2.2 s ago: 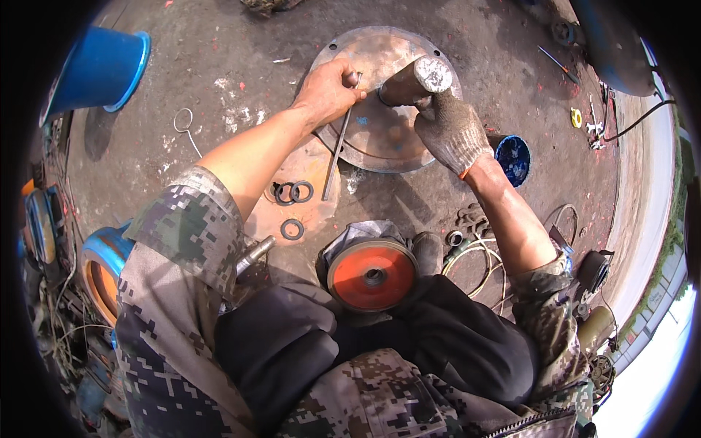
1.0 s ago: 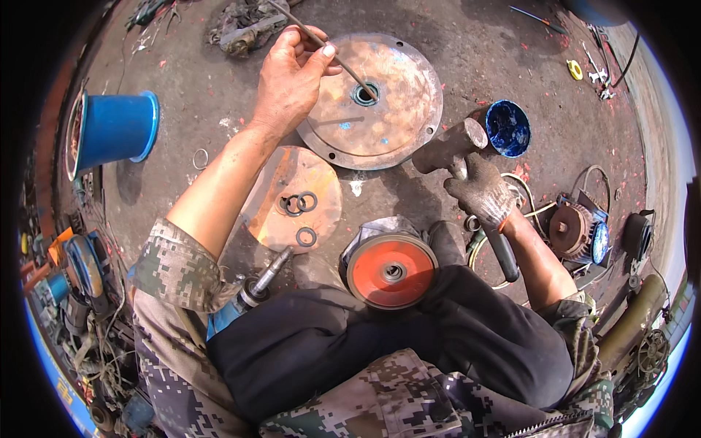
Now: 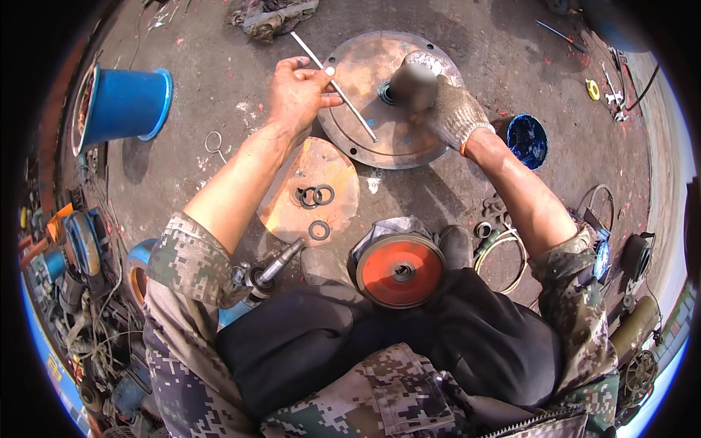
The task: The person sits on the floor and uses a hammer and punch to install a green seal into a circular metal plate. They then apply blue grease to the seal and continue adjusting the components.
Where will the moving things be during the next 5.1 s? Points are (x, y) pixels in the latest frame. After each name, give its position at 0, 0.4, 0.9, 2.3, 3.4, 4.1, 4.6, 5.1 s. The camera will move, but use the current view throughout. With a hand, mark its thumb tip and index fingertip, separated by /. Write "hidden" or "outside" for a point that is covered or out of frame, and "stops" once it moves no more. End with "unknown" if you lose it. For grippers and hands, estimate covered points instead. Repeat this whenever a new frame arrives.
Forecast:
heavy steel hammer: (418, 87) (460, 131) (460, 134) (470, 136) (504, 29) (512, 48) (489, 13) (499, 29)
long thin metal punch: (334, 85) (350, 69) (343, 49) (393, 56) (420, 59) (380, 55) (386, 59) (396, 61)
left hand: (331, 65)/(307, 59) (332, 60)/(331, 43) (364, 46)/(363, 52) (404, 57)/(399, 59) (423, 62)/(420, 65) (391, 54)/(391, 56) (404, 61)/(397, 57) (406, 61)/(402, 62)
right hand: (412, 111)/(428, 79) (452, 151)/(458, 142) (462, 157)/(463, 135) (463, 161)/(468, 146) (505, 52)/(477, 9) (499, 92)/(505, 72) (485, 60)/(498, 35) (497, 66)/(510, 50)

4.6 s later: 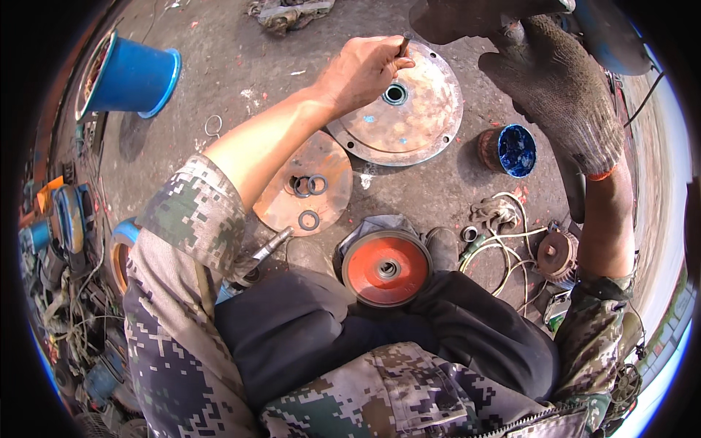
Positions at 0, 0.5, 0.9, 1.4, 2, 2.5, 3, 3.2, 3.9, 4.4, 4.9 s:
heavy steel hammer: (498, 22) (506, 38) (518, 55) (516, 46) (498, 11) (519, 45) (517, 54) (516, 55) (466, 22) (508, 54) (526, 37)
long thin metal punch: (399, 58) (407, 60) (413, 61) (414, 64) (430, 63) (384, 46) (388, 50) (396, 53) (404, 60) (406, 63) (413, 71)
left hand: (415, 61)/(408, 58) (417, 61)/(412, 63) (423, 61)/(420, 64) (424, 68)/(417, 68) (436, 73)/(429, 72) (392, 45)/(394, 49) (395, 51)/(396, 56) (406, 56)/(403, 58) (406, 61)/(403, 60) (417, 66)/(413, 68) (420, 76)/(418, 74)
right hand: (491, 61)/(504, 42) (501, 69)/(514, 58) (512, 92)/(518, 69) (506, 77)/(514, 60) (503, 40)/outside (509, 82)/(519, 75) (507, 100)/(513, 80) (506, 100)/(509, 77) (490, 52)/(461, 17) (499, 90)/(506, 75) (523, 66)/(510, 20)

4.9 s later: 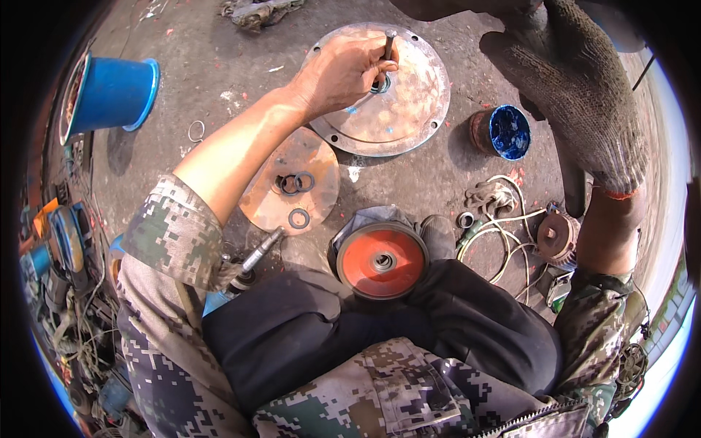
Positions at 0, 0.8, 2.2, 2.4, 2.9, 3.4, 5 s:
heavy steel hammer: (504, 9) (482, 7) (487, 30) (495, 40) (505, 22) (494, 26) (505, 47)
long thin metal punch: (387, 58) (386, 51) (366, 50) (377, 48) (385, 58) (373, 43) (385, 53)
left hand: (395, 62)/(393, 61) (388, 52)/(388, 54) (375, 51)/(375, 55) (383, 53)/(384, 56) (392, 63)/(390, 61) (381, 48)/(380, 48) (393, 60)/(393, 59)
right hand: (503, 41)/outside (507, 45)/(485, 14) (480, 72)/(485, 52) (485, 81)/(492, 60) (489, 62)/(496, 36) (493, 65)/(497, 29) (497, 87)/(498, 64)

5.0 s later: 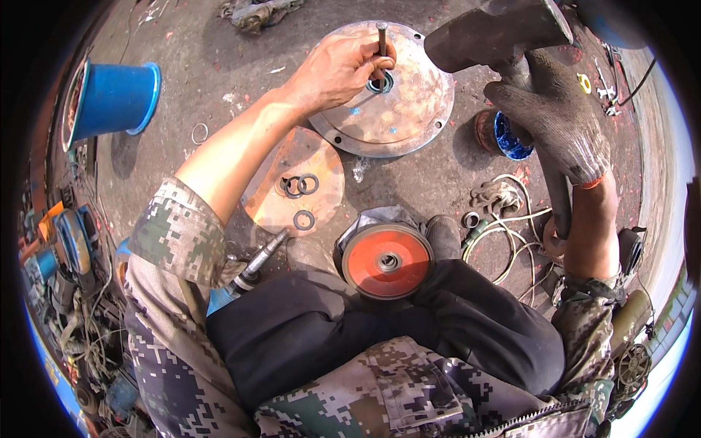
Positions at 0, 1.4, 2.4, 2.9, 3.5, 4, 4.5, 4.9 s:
heavy steel hammer: (505, 46) (496, 41) (443, 24) (485, 44) (420, 23) (448, 32) (476, 43) (472, 39)
long thin metal punch: (382, 54) (375, 39) (386, 58) (357, 48) (371, 53) (370, 56) (368, 41) (373, 47)
left hand: (391, 62)/(391, 60) (384, 43)/(382, 42) (396, 57)/(391, 55) (366, 52)/(366, 53) (379, 60)/(374, 57) (377, 52)/(374, 53) (374, 48)/(368, 46) (380, 54)/(373, 48)
right hand: (498, 89)/(498, 63) (491, 85)/(492, 49) (489, 47)/(456, 2) (508, 92)/(480, 51) (487, 48)/(454, 20) (503, 69)/(456, 17) (487, 88)/(475, 39) (474, 86)/(481, 44)

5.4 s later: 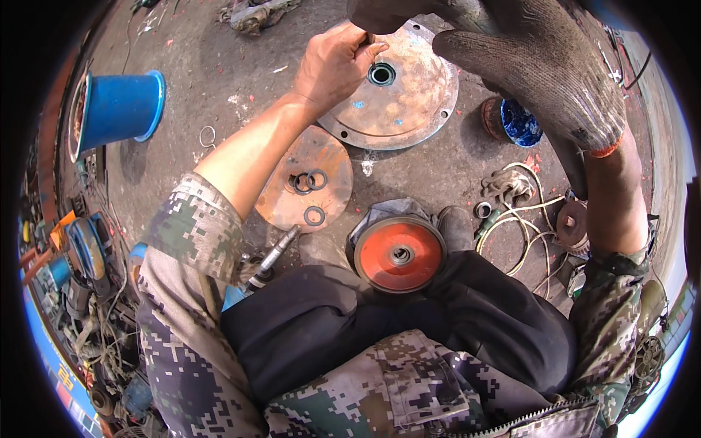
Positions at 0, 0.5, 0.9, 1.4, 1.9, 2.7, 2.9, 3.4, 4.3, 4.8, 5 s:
heavy steel hammer: (422, 9) (407, 10) (472, 21) (486, 31) (426, 22) (502, 218) (508, 225) (511, 212) (509, 208) (510, 215) (510, 217)
long thin metal punch: (370, 46) (380, 42) (371, 36) (394, 51) (385, 55) (343, 87) (341, 101) (264, 87) (261, 101) stops
left hand: (380, 46)/(374, 42) (387, 44)/(380, 41) (389, 44)/(382, 41) (411, 63)/(401, 55) (398, 64)/(386, 60) (368, 74)/(350, 86) (370, 83)/(351, 94) (275, 94)/(260, 102) (259, 118)/(262, 102) (260, 110)/(263, 96) (262, 103)/(263, 90)
right hand: (490, 29)/outside (472, 22)/outside (505, 53)/(479, 22) (516, 66)/(492, 22) (481, 49)/(455, 5) (498, 237)/(499, 235) (500, 242)/(504, 238) (507, 230)/(519, 227) (471, 220)/(475, 216) (522, 215)/(514, 217) (572, 253)/(568, 251)

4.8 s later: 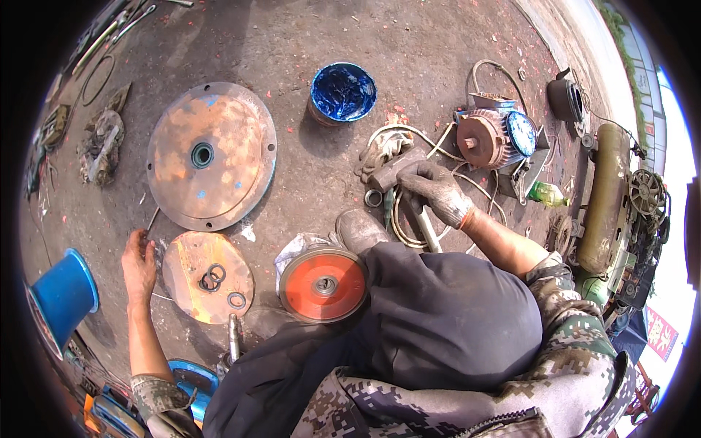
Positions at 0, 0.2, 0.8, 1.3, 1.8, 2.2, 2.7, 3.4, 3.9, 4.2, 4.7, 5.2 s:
round grease can lid: (521, 132) (521, 132) (525, 130) (394, 63) (342, 91) (335, 90) (333, 92) (333, 90) (349, 86) (347, 68) (391, 63) (390, 65)
left hand: (149, 244)/(144, 231) (146, 239)/(141, 227) (153, 241)/(148, 230) (159, 241)/(153, 230) (164, 247)/(158, 238) (166, 244)/(161, 234) (164, 245)/(159, 235) (171, 242)/(166, 225) (253, 202)/(256, 173) (307, 136)/(304, 112) (310, 122)/(309, 119) (317, 118)/(322, 109)
right hand: (405, 178)/(402, 183) (493, 168)/(488, 168) (536, 149)/(534, 160) (410, 93)/(413, 85) (359, 124)/(360, 118) (347, 120)/(344, 110) (334, 103)/(331, 87) (344, 119)/(342, 105) (353, 120)/(357, 113) (355, 93)/(363, 88) (409, 75)/(405, 69) (408, 83)/(407, 69)

